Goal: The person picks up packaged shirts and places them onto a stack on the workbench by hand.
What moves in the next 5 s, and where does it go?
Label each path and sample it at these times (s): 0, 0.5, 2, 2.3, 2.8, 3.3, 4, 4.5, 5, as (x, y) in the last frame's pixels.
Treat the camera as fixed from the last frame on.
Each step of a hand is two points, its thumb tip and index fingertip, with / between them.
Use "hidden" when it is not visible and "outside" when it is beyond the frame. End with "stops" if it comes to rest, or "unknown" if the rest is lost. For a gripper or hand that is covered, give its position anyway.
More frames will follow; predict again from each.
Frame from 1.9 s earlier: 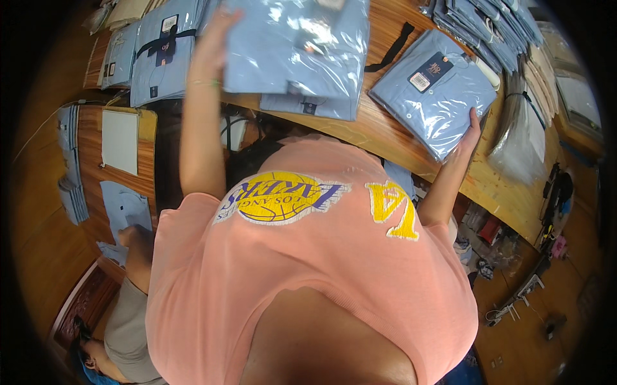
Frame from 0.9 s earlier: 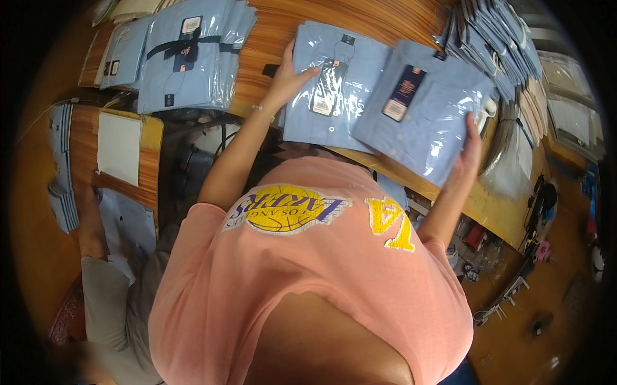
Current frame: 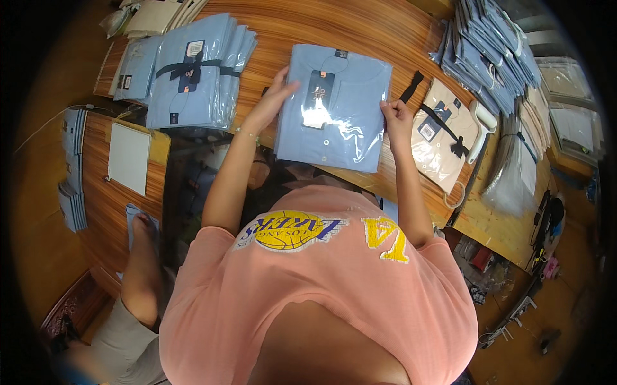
black ribbon: (411, 88) (411, 88) (411, 88) (411, 88) (411, 88) (411, 88) (404, 100) (387, 110) (404, 103)
left hand: (295, 77)/(292, 70) (335, 61)/(333, 41) (300, 54)/(298, 51) (295, 68)/(279, 62) (286, 146)/(285, 127) (286, 144)/(282, 129) (273, 94)/(273, 82) (260, 75)/(252, 82) (277, 48)/(284, 62)
right hand: (381, 104)/(383, 109) (344, 62)/(351, 45) (374, 66)/(385, 61) (384, 95)/(397, 87) (359, 164)/(382, 141) (357, 159)/(379, 139) (404, 121)/(402, 109) (392, 107)/(391, 104) (416, 90)/(422, 99)

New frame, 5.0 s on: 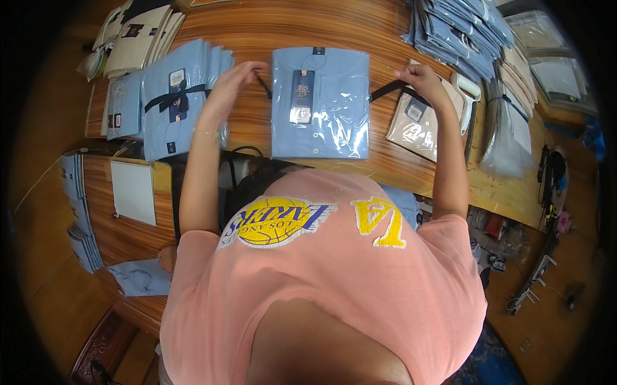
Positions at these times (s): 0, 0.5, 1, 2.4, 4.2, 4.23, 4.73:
black ribbon: (384, 90) (322, 95) (325, 89) (342, 97) (348, 104) stops
left hand: (253, 64)/(263, 75) (333, 102)/(330, 95) (337, 90)/(335, 88) (355, 105)/(346, 109) (351, 102)/(350, 99) (350, 102)/(349, 100) (341, 116)/(344, 95)
right hand: (394, 76)/(401, 83) (304, 86)/(303, 81) (338, 78)/(335, 71) (361, 109)/(364, 112) (354, 103)/(353, 98) (354, 104)/(354, 99) (352, 111)/(353, 102)

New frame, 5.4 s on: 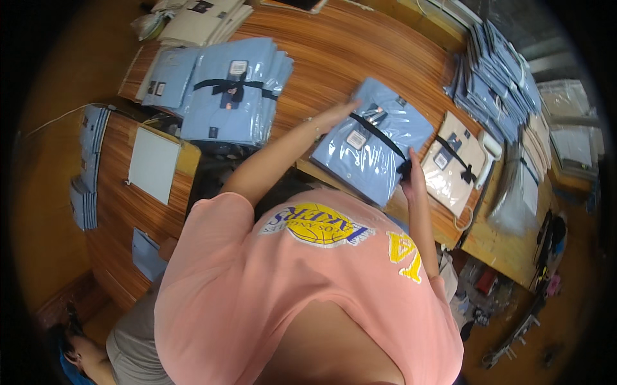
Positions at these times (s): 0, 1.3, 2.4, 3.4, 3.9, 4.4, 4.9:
packaged blue shirt: (373, 141) (363, 132) (363, 132) hidden hidden hidden hidden
black ribbon: (380, 137) (366, 125) hidden hidden hidden hidden hidden
ribbon-tied bundle of blue shirts: (233, 91) (232, 97) (274, 74) (365, 112) (345, 131) (225, 210) (245, 205)
left hand: (364, 101)/(359, 112) (193, 83)/(188, 86) (230, 57)/(250, 60) (317, 85)/(333, 97) (288, 122)/(307, 126) (161, 243)/(197, 222) (194, 222)/(223, 215)
right hand: (409, 150)/(401, 153) (295, 101)/(295, 100) (311, 53)/(305, 53) (419, 125)/(399, 122) (405, 118)/(383, 119) (260, 154)/(250, 181) (274, 169)/(263, 179)

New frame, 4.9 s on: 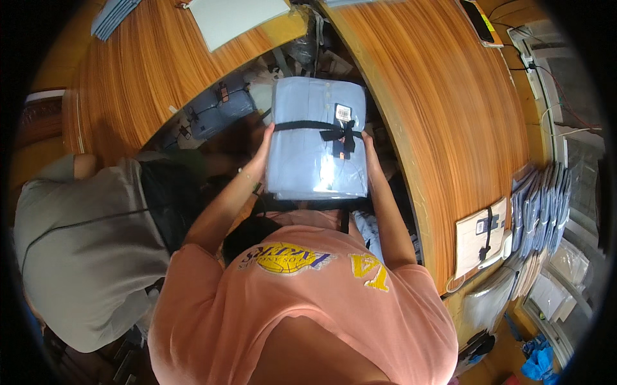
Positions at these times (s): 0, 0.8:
ribbon-tied bundle of blue shirts: (318, 138) (357, 106)
left hand: (272, 120)/(294, 131) (335, 88)/(348, 99)
right hand: (365, 131)/(348, 130) (390, 112)/(379, 105)

